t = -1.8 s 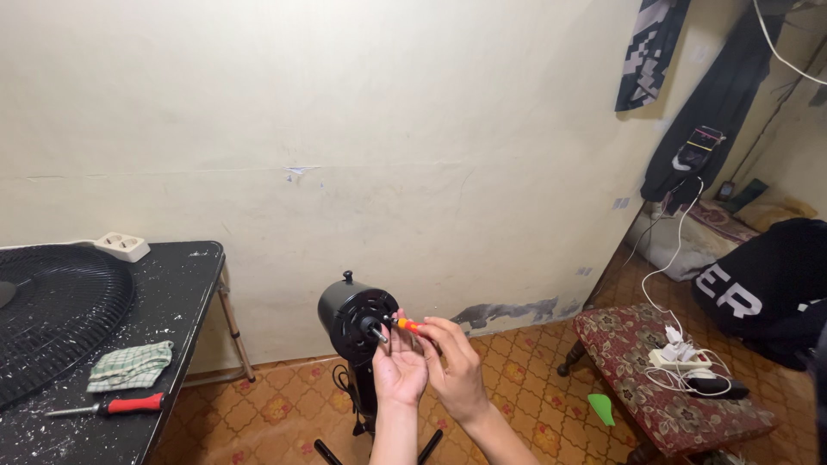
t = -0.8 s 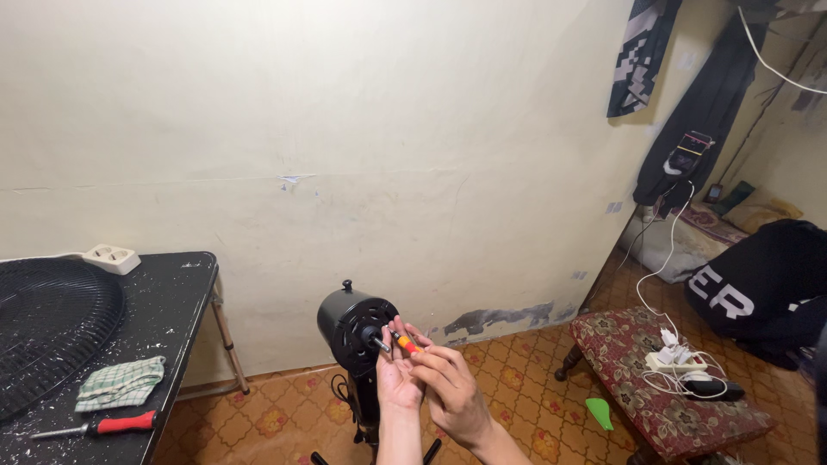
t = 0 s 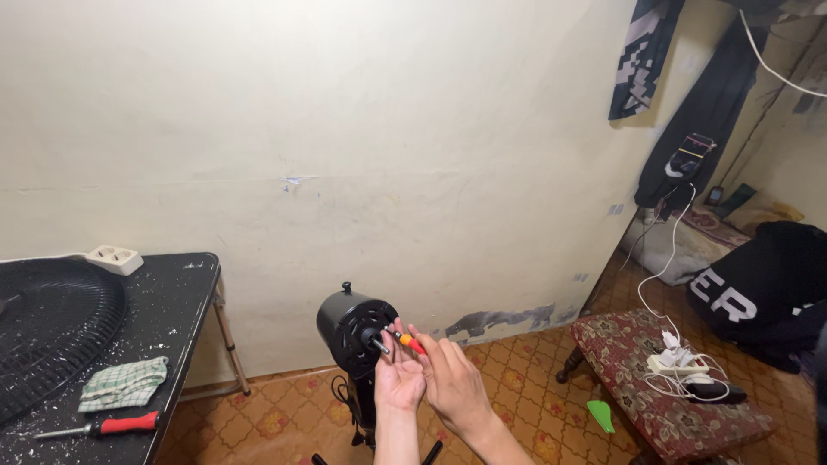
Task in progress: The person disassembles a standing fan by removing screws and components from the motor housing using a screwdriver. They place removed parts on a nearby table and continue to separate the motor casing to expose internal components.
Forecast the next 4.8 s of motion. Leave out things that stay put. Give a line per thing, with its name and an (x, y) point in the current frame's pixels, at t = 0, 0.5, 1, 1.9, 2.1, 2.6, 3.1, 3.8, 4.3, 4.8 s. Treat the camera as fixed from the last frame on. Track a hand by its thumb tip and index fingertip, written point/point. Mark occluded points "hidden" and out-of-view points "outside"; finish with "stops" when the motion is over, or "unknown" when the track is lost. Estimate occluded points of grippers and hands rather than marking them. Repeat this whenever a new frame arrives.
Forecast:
small red and orange screwdriver: (408, 341) (406, 349) (413, 358) (471, 372) (463, 364) (466, 359) (442, 397) (471, 436) (474, 426) (453, 414)
left hand: (383, 333)/(391, 328) (383, 333)/(390, 322) (383, 342)/(388, 338) (425, 349)/(432, 357) (424, 360)/(433, 366) (430, 349)/(439, 365) (384, 336)/(438, 320) (359, 340)/(435, 316) (366, 329)/(443, 313) (383, 337)/(451, 326)
right hand: (421, 358)/(420, 334) (422, 379)/(412, 367) (434, 393)/(424, 381) (452, 367)/(450, 353) (447, 368)/(439, 367) (448, 360)/(444, 361) (425, 395)/(424, 383) (448, 431)/(438, 407) (451, 422)/(441, 398) (442, 409)/(428, 383)

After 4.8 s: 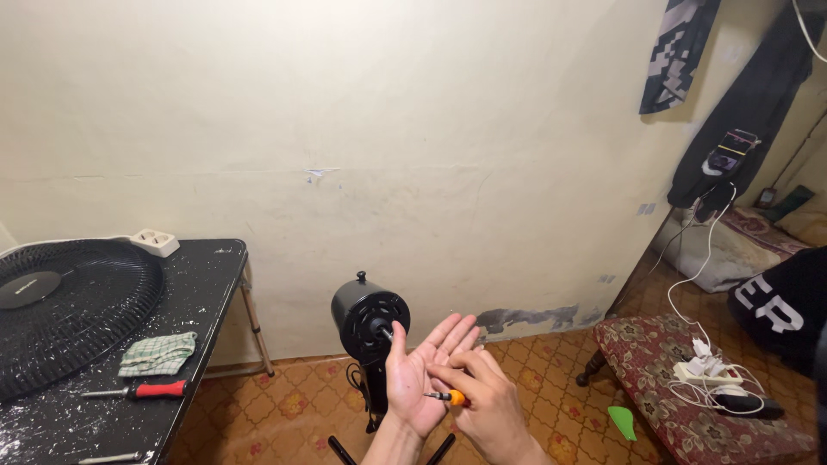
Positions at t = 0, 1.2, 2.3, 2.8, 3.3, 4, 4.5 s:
small red and orange screwdriver: (456, 398) (391, 384) (207, 451) (192, 462) outside outside (233, 445)
left hand: (392, 322)/(460, 314) (327, 388)/(325, 382) outside outside outside outside outside
right hand: (446, 393)/(433, 367) (358, 383)/(347, 381) (178, 456)/(167, 456) outside/(166, 457) outside outside (210, 447)/(202, 446)

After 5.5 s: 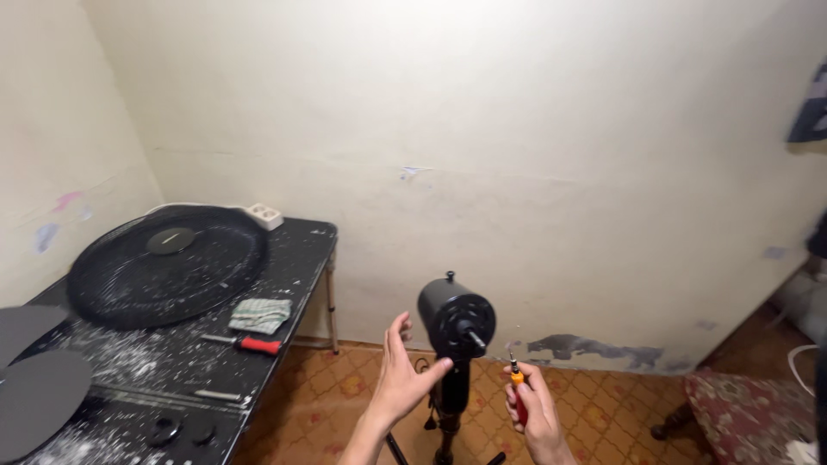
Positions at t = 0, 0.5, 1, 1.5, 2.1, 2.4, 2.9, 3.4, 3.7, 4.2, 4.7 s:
small red and orange screwdriver: (517, 381) (536, 372) (540, 382) (504, 385) (427, 383) (396, 374) (226, 367) stops
slim silver metal screwdriver: (217, 394) (217, 394) (217, 394) (217, 394) (217, 394) (217, 394) (217, 394) (217, 394) (217, 394) (217, 394) (181, 389)
left hand: (448, 362)/(404, 311) (465, 364)/(403, 322) (473, 366)/(454, 339) (435, 380)/(419, 364) (421, 382)/(415, 362) (386, 370)/(387, 350) (227, 365)/(218, 357) (231, 359)/(222, 354) (231, 355)/(225, 350) (229, 354)/(226, 349) (183, 399)/(188, 392)
right hand: (520, 383)/(506, 369) (530, 388)/(527, 363) (530, 391)/(522, 373) (495, 396)/(492, 376) (424, 391)/(430, 382) (398, 384)/(406, 369) (489, 364)/(502, 347) (443, 374)/(442, 363) (454, 371)/(442, 359) stops

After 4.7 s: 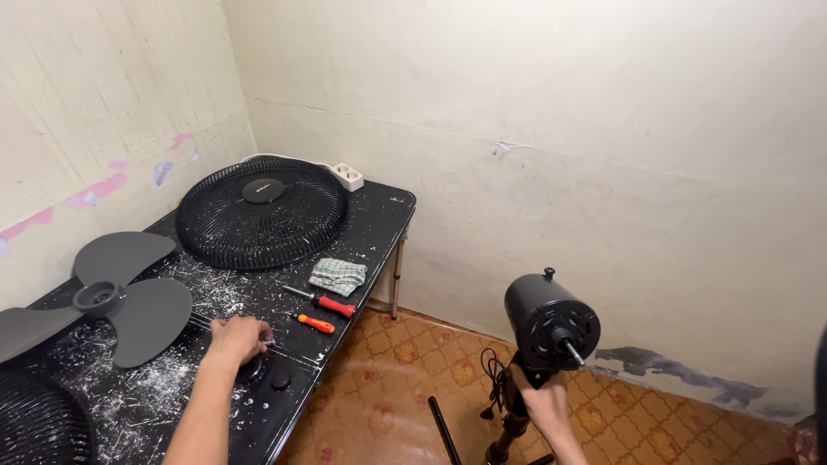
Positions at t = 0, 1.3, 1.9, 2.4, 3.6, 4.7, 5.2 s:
black fan motor on its stand: (550, 320) (545, 323) (547, 327) (546, 337) (517, 363) (526, 353) (529, 349)
slim silver metal screwdriver: (266, 342) (293, 355) (293, 355) (293, 355) (293, 355) (300, 351) (310, 300)
left hand: (263, 348)/(266, 342) (509, 342)/(500, 301) (522, 346)/(511, 319) (515, 369)/(477, 275) (375, 402)/(384, 346) (293, 348)/(304, 339) (312, 305)/(306, 296)
right hand: (524, 379)/(516, 363) (505, 370)/(509, 359) (504, 363)/(531, 348) (527, 389)/(529, 373) (493, 402)/(498, 386) (504, 395)/(506, 390) (507, 390)/(511, 378)

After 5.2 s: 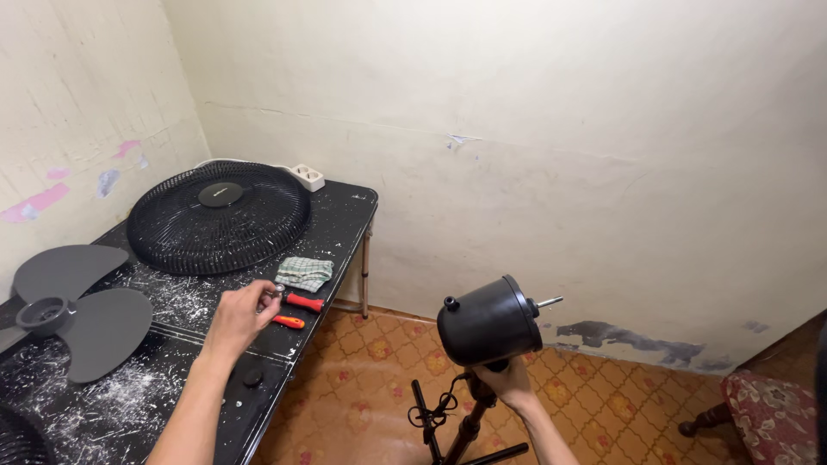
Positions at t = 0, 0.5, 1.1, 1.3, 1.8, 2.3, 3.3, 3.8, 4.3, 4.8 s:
black fan motor on its stand: (488, 323) (496, 326) (490, 326) (490, 326) (487, 326) (486, 327) (484, 341) (485, 329) (485, 329) (473, 326)
slim silver metal screwdriver: (277, 292) (370, 286) (483, 324) (487, 320) (494, 328) (496, 328) (514, 327) (497, 352) (568, 358) (585, 367)
left hand: (279, 300)/(272, 291) (352, 296)/(355, 281) (460, 329)/(465, 317) (463, 328)/(469, 312) (472, 338)/(491, 318) (482, 334)/(489, 319) (486, 332)/(495, 319) (472, 360)/(475, 348) (429, 377)/(426, 378) (496, 386)/(489, 355)
right hand: (473, 366)/(477, 355) (476, 368)/(482, 352) (519, 353)/(539, 313) (545, 313)/(531, 290) (511, 294)/(495, 284) (510, 299)/(496, 286) (514, 301)/(496, 295) (520, 352)/(513, 367) (573, 338)/(556, 343) (573, 363)/(562, 350)

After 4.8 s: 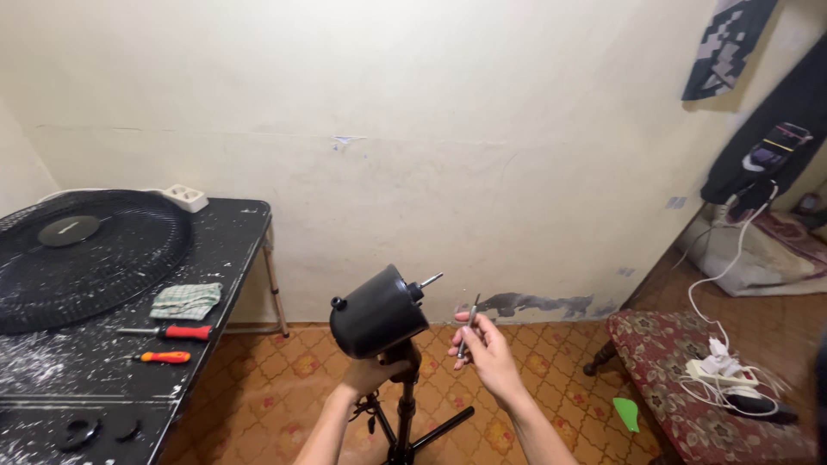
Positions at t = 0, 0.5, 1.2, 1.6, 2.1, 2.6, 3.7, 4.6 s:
black fan motor on its stand: (377, 314) (391, 305) (384, 323) (358, 372) (377, 340) (377, 335) (379, 327) (376, 338)
slim silver metal screwdriver: (469, 327) (465, 329) (425, 337) (406, 337) (414, 332) (416, 325) (423, 316) (428, 303)
left hand: (408, 365)/(400, 338) (413, 335)/(399, 325) (360, 345)/(364, 336) (392, 323)/(344, 260) (398, 315)/(349, 262) (396, 307)/(368, 270) (398, 300)/(382, 276) (397, 304)/(386, 290)
right hand: (466, 326)/(457, 317) (463, 333)/(456, 319) (427, 340)/(422, 324) (406, 351)/(408, 320) (419, 341)/(415, 315) (412, 321)/(412, 298) (419, 315)/(413, 301) (418, 300)/(416, 299)

